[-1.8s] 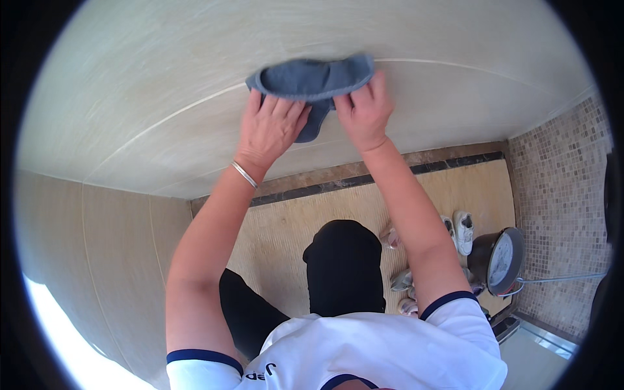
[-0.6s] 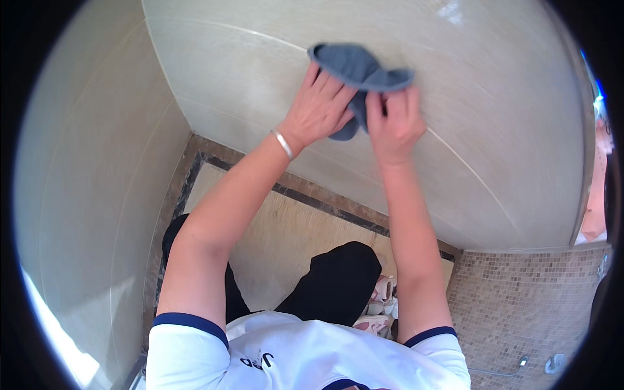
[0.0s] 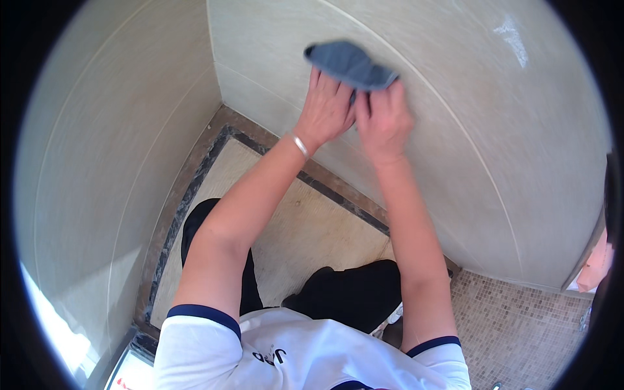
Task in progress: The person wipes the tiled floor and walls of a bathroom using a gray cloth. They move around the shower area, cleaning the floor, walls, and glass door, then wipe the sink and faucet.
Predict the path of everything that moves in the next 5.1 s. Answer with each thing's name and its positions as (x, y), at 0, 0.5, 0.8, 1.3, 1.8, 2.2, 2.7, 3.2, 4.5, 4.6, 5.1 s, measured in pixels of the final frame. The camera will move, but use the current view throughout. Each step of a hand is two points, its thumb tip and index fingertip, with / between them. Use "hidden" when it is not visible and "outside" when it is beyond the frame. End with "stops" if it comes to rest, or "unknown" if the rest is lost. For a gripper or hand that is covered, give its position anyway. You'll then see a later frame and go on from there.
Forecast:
gray cloth: (351, 66) (286, 73) outside outside (228, 56) outside (480, 39) (445, 105) (492, 172) (514, 180) (499, 195)
left hand: (361, 95)/(363, 65) (318, 93)/(304, 66) (336, 9)/outside (302, 14)/outside (282, 62)/(267, 42) (338, 24)/outside (459, 62)/(481, 42) (417, 123)/(440, 109) (462, 172)/(479, 160) (481, 179)/(502, 169) (480, 191)/(494, 184)
right hand: (363, 90)/(366, 84) (308, 91)/(306, 82) (319, 1)/outside (282, 3)/outside (243, 66)/(241, 58) (351, 28)/outside (489, 91)/(505, 75) (456, 144)/(468, 137) (487, 186)/(503, 186) (505, 189)/(520, 190) (488, 195)/(505, 198)

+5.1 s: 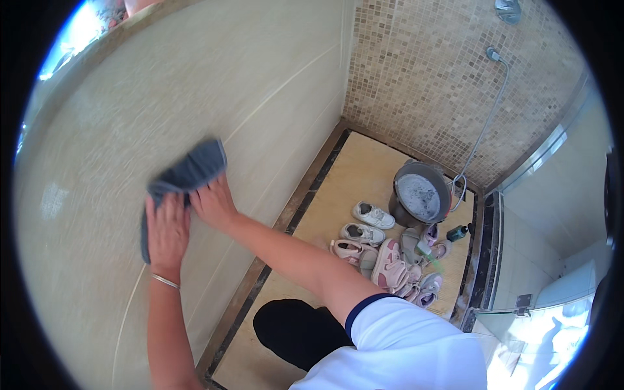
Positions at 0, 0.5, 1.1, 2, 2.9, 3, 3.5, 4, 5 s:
gray cloth: (185, 175) (162, 144) (209, 120) (232, 174) (160, 199) (125, 157) (152, 217) (147, 233) (56, 241)
left hand: (184, 210)/(173, 190) (167, 185)/(158, 163) (204, 168)/(204, 139) (217, 216)/(220, 193) (165, 234)/(149, 223) (136, 197)/(114, 181) (166, 253)/(151, 240) (160, 256)/(146, 246) (86, 265)/(60, 256)
right hand: (188, 190)/(184, 166) (171, 168)/(168, 141) (206, 136)/(206, 121) (229, 184)/(234, 169) (168, 217)/(159, 192) (136, 180)/(130, 150) (157, 237)/(144, 213) (152, 249)/(139, 228) (71, 266)/(54, 245)

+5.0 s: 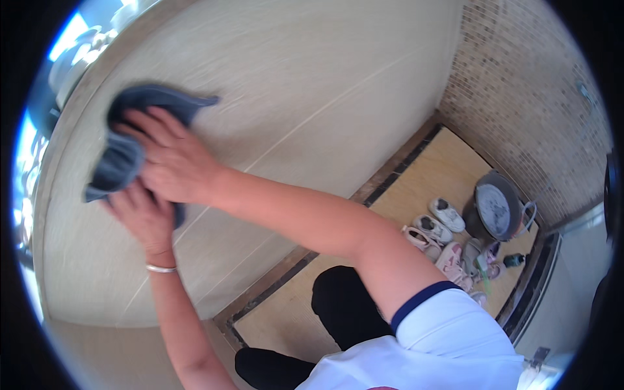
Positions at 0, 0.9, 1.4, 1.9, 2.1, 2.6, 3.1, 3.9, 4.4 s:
gray cloth: (127, 146) (267, 99) (286, 28) (296, 67) (290, 66) (308, 180) (414, 293) hidden hidden
left hand: (154, 179)/(125, 163) (263, 133)/(254, 117) (278, 74)/(274, 44) (277, 111)/(276, 86) (260, 113)/(263, 86) (299, 168)/(315, 155) (424, 214)/(448, 155) unknown
right hand: (137, 173)/(124, 148) (268, 118)/(268, 93) (282, 59)/(290, 33) (285, 92)/(291, 66) (284, 86)/(291, 57) (332, 173)/(344, 167) (453, 248)/(406, 260) unknown

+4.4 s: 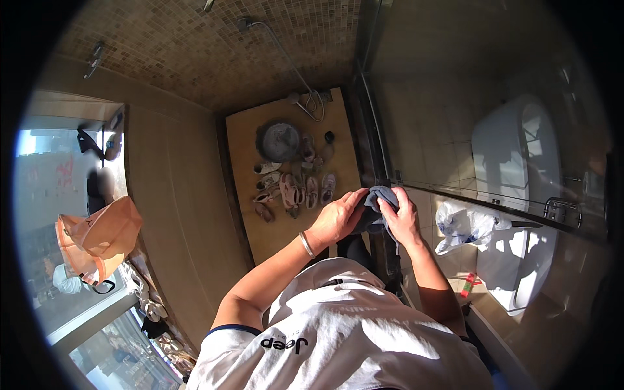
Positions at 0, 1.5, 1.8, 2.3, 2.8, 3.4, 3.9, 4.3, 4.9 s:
gray cloth: (376, 206) outside outside outside outside outside outside outside outside
left hand: (360, 211)/(367, 188) outside outside outside outside outside outside outside outside
right hand: (380, 198)/(386, 193) outside outside outside outside outside outside outside outside

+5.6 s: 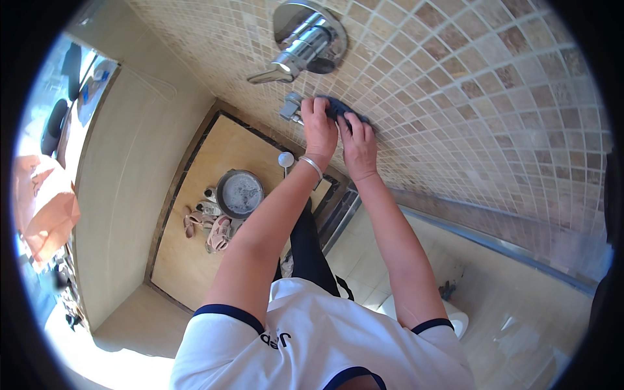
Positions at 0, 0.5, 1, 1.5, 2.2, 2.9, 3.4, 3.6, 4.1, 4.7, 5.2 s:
gray cloth: (339, 110) (455, 68) (444, 55) (441, 57) outside outside outside outside (124, 10) (93, 9) (93, 8)
left hand: (327, 115)/(330, 102) (436, 93)/(438, 71) (408, 67)/(418, 47) (407, 72)/(421, 49) outside outside (162, 2)/outside (161, 6)/outside (126, 26)/(112, 12) (88, 17)/(89, 11) unknown
right hand: (348, 128)/(343, 114) (455, 100)/(460, 85) (443, 90)/(440, 72) (443, 83)/(439, 70) outside unknown

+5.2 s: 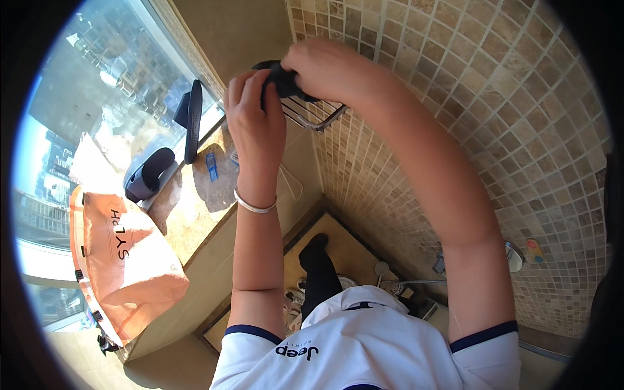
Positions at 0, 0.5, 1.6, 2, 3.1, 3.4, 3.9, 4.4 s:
gray cloth: (283, 80) (312, 67) (391, 115) (362, 162) (399, 197) (423, 193) (421, 218) (408, 222)
left hand: (271, 89)/(271, 75) (294, 82)/(293, 64) (373, 141)/(378, 127) (373, 178)/(361, 159) (408, 218)/(404, 195) (424, 217)/(432, 198) (412, 234)/(427, 224) (401, 238)/(415, 229)
right hand: (301, 77)/(301, 77) (327, 52)/(315, 52) (404, 137)/(397, 127) (373, 182)/(369, 172) (412, 222)/(409, 208) (434, 224)/(436, 210) (421, 246)/(431, 231) (409, 248)/(416, 232)

